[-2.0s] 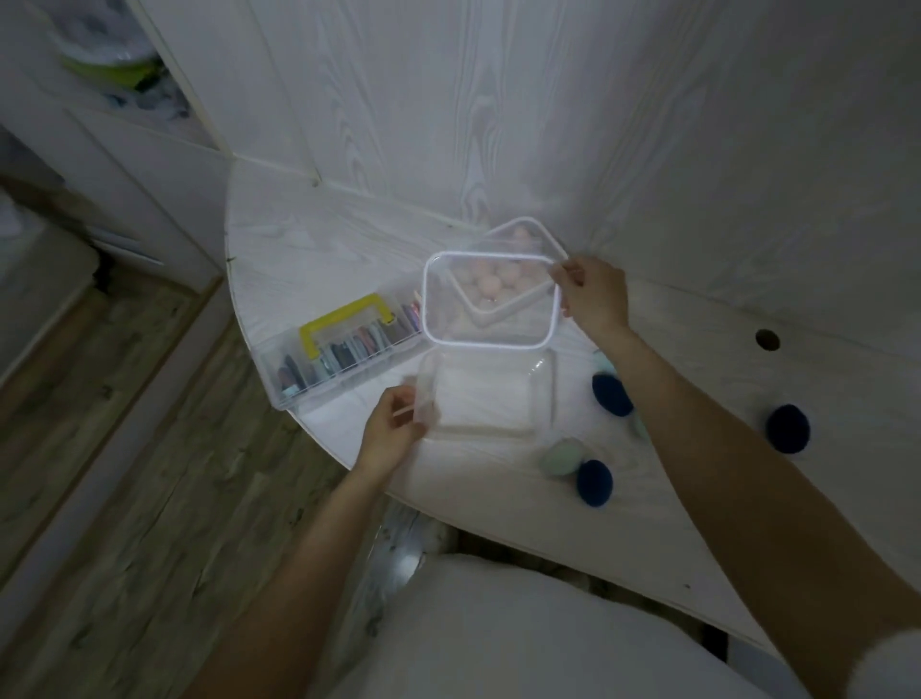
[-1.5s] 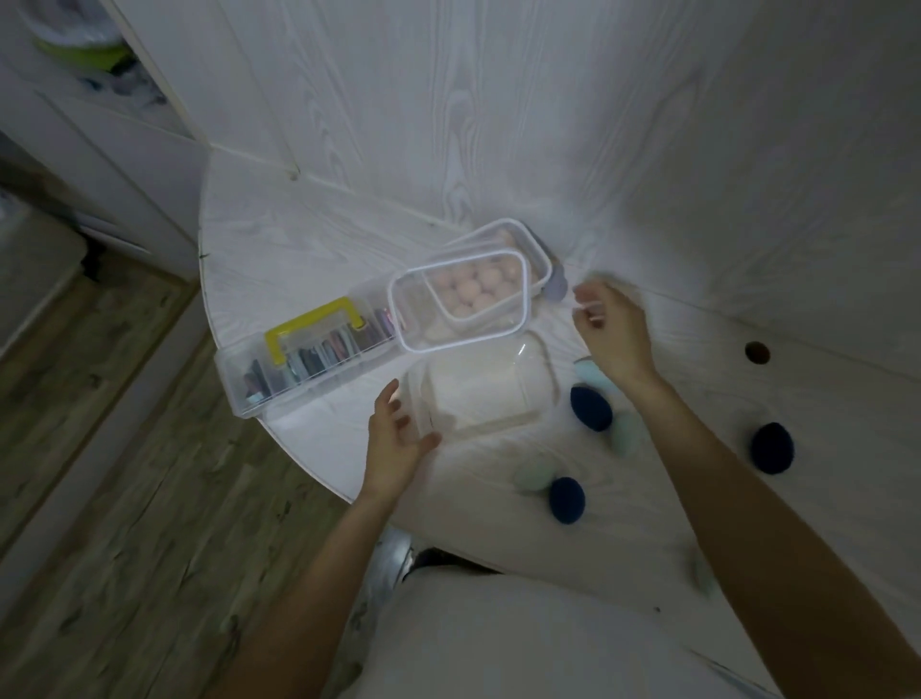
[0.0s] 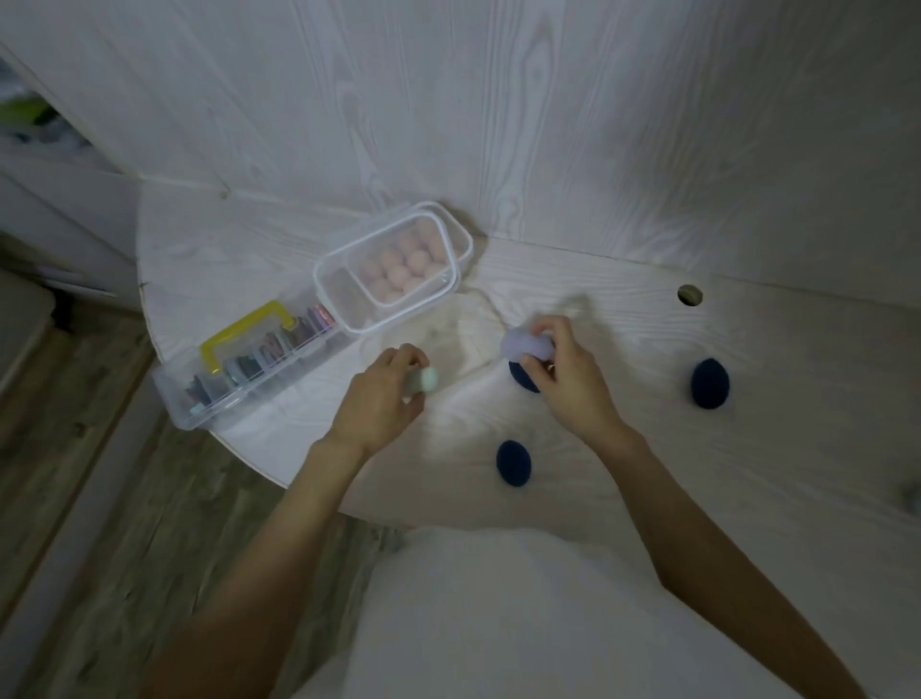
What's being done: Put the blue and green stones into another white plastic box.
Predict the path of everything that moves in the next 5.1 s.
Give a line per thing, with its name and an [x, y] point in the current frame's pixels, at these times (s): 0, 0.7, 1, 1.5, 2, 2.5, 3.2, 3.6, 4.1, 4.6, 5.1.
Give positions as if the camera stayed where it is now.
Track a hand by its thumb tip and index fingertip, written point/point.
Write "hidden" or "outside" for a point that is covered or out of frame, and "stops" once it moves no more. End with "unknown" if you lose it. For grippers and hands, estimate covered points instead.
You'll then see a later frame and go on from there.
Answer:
pale green egg-shaped stone: [423, 379] [421, 391] [420, 396] [418, 404] hidden hidden hidden hidden hidden hidden hidden
lavender egg-shaped stone: [527, 344] [448, 359] [434, 372] [427, 394] stops
mint green egg-shaped stone: [565, 393] [565, 393] [565, 393] [566, 383] [467, 342] [464, 357] [460, 377] [457, 380] stops
light blue-green egg-shaped stone: [533, 338] [533, 338] [533, 338] [533, 338] [533, 338] [533, 338] [539, 321] [472, 359] [481, 366] stops
dark blue egg-shaped stone: [525, 375] [525, 375] [525, 375] [525, 375] [525, 375] [525, 375] [525, 375] [529, 374] [534, 372] [538, 371] [447, 342]
left hand: [422, 390]/[422, 363] [426, 416]/[431, 378] [427, 413]/[412, 346] [432, 407]/[423, 369] [438, 418]/[437, 368] [432, 408]/[436, 361] [451, 398]/[451, 377] [451, 393]/[458, 367] [453, 393]/[463, 349] [465, 394]/[469, 358] [448, 399]/[455, 367]
right hand: [526, 355]/[531, 334] [447, 360]/[442, 329] [427, 373]/[440, 366] [544, 396]/[571, 369] [467, 348]/[456, 320] [448, 368]/[452, 353] [530, 325]/[525, 303] [495, 366]/[491, 365] [479, 339]/[485, 344] [530, 379]/[538, 335] [454, 355]/[443, 330]

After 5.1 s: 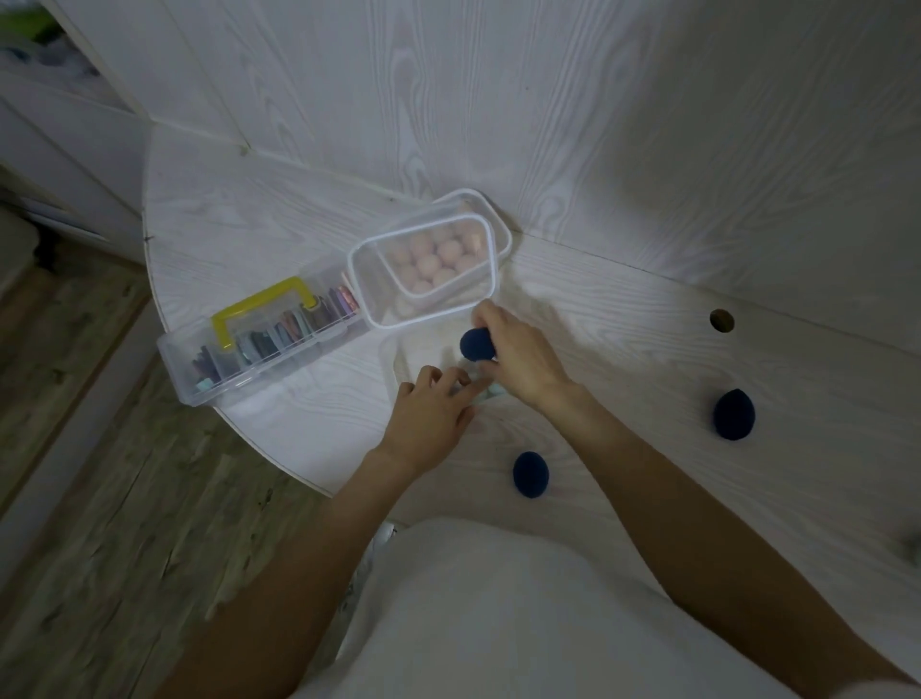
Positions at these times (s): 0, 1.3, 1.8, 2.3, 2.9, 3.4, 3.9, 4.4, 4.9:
dark blue egg-shaped stone: [531, 474] [537, 469] [438, 340] [443, 365] stops
dark blue egg-shaped stone: [734, 415] [734, 415] [734, 415] [734, 415] [734, 415] [726, 404] [516, 376] [411, 378] [413, 378]
left hand: [473, 404]/[482, 371] [455, 415]/[457, 375] [442, 414]/[435, 388] [438, 414]/[433, 388] [458, 414]/[453, 377] [502, 394]/[506, 385] [433, 425]/[419, 394] [416, 417]/[415, 403] [408, 412]/[407, 397]
right hand: [484, 359]/[476, 332] [527, 468]/[522, 443] [451, 349]/[438, 323] [435, 356]/[457, 350] [506, 359]/[508, 355] [727, 404]/[724, 392] [521, 383]/[522, 352] [415, 372]/[411, 370] [429, 369]/[427, 350]

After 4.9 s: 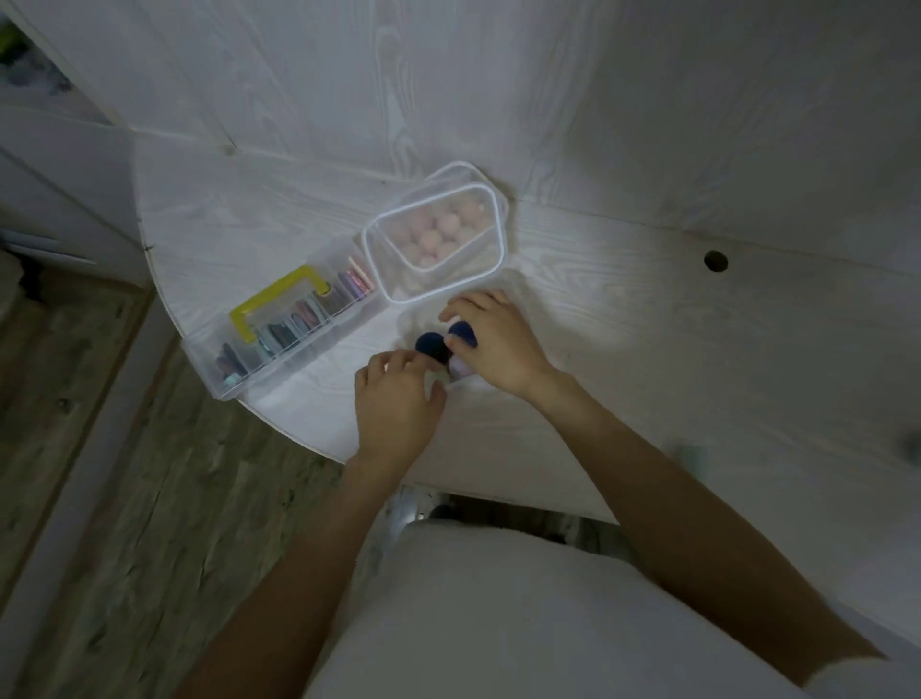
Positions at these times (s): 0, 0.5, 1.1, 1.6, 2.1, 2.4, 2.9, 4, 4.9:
pale green egg-shaped stone: [688, 460] [693, 462] [699, 466] [489, 369] [424, 318] [443, 322] hidden [443, 326] [443, 326]
mint green egg-shaped stone: outside outside [913, 440] [619, 388] [545, 338] [549, 336] [484, 296] [471, 318] [471, 318]
left hand: [434, 379]/[430, 366] [712, 480]/[683, 419] [729, 485]/[711, 456] [514, 379]/[477, 358] [432, 337]/[437, 301] [445, 340]/[440, 321] [438, 333]/[433, 319] [387, 241]/[356, 215] [464, 371]/[392, 324]
right hand: [449, 335]/[444, 319] [801, 490]/[785, 476] [903, 449]/[894, 436] [608, 400]/[614, 378] [533, 340]/[543, 322] [536, 344]/[548, 322] [490, 313]/[486, 290] [479, 204]/[505, 167] [495, 379]/[485, 322]

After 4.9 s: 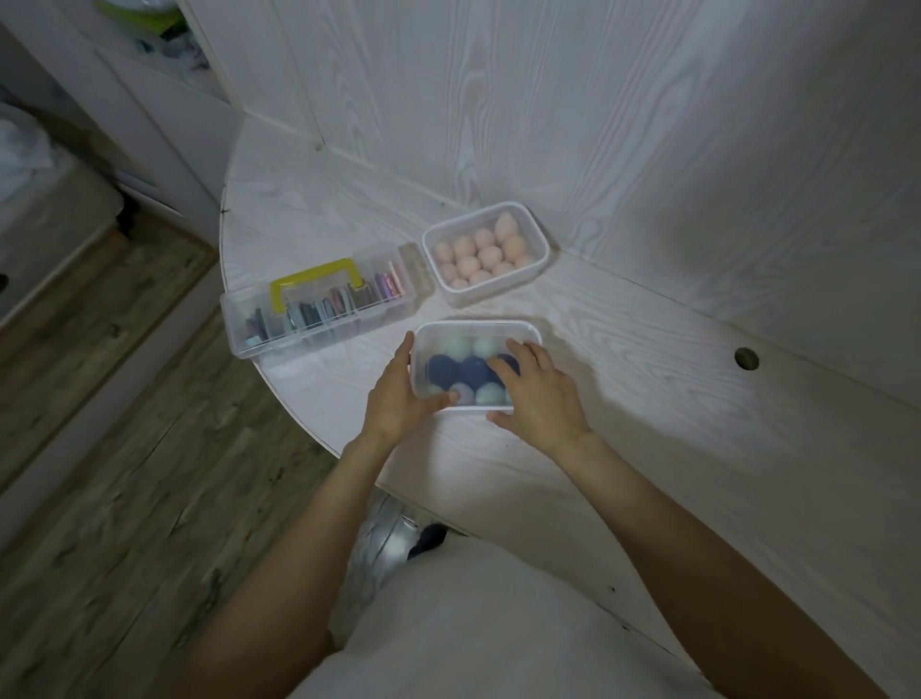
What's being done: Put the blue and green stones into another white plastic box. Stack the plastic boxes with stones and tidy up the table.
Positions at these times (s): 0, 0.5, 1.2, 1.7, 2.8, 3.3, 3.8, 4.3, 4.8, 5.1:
clear plastic box with white-rimmed lid: [476, 366] [478, 367] [493, 240] [517, 246] outside outside outside stops
plastic box of pink stones: [485, 252] [485, 252] [503, 278] [516, 296] [907, 544] outside outside stops
clear organizer case with yellow handle: [322, 301] [322, 301] [322, 301] [322, 301] [322, 301] [322, 301] [322, 301] [322, 301] [340, 299] [408, 314]
left hand: [461, 392]/[409, 330] [459, 393]/[419, 350] [450, 257]/[437, 229] [479, 258]/[462, 226] outside outside outside [460, 389]/[466, 373] [316, 343]/[292, 266] [371, 362]/[365, 282]
right hand: [490, 409]/[495, 352] [512, 393]/[533, 351] [547, 234]/[550, 220] [574, 233]/[576, 229] outside outside outside [581, 416]/[572, 402] [386, 298]/[415, 277] [463, 331]/[493, 305]

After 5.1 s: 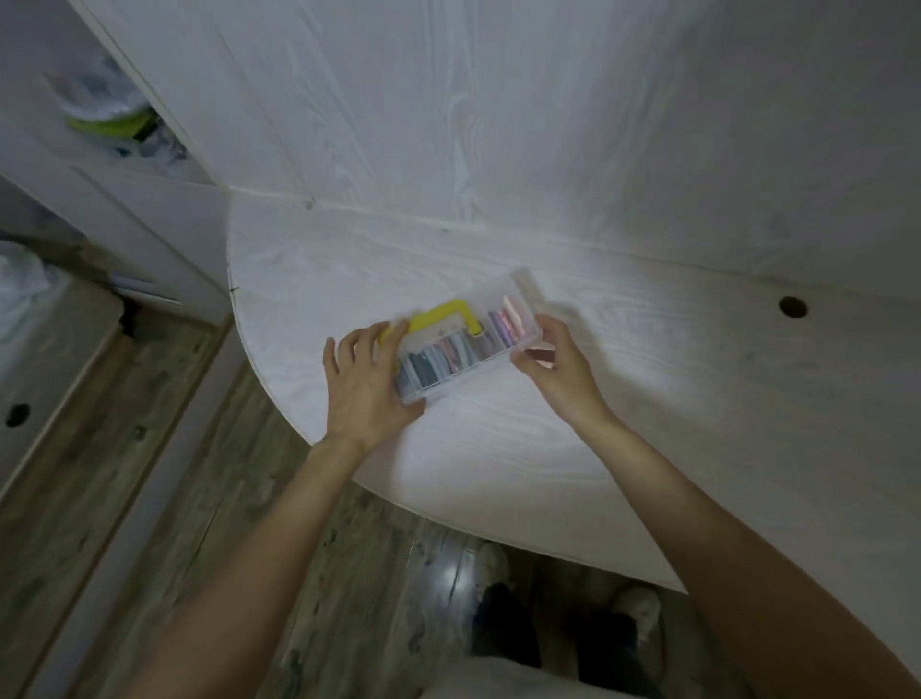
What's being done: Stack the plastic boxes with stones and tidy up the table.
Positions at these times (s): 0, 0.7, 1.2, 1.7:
clear organizer case with yellow handle: [446, 346] outside outside outside
left hand: [423, 404]/[400, 324] [865, 434]/[897, 371] [919, 342]/outside outside
right hand: [512, 350]/[533, 317] outside outside outside

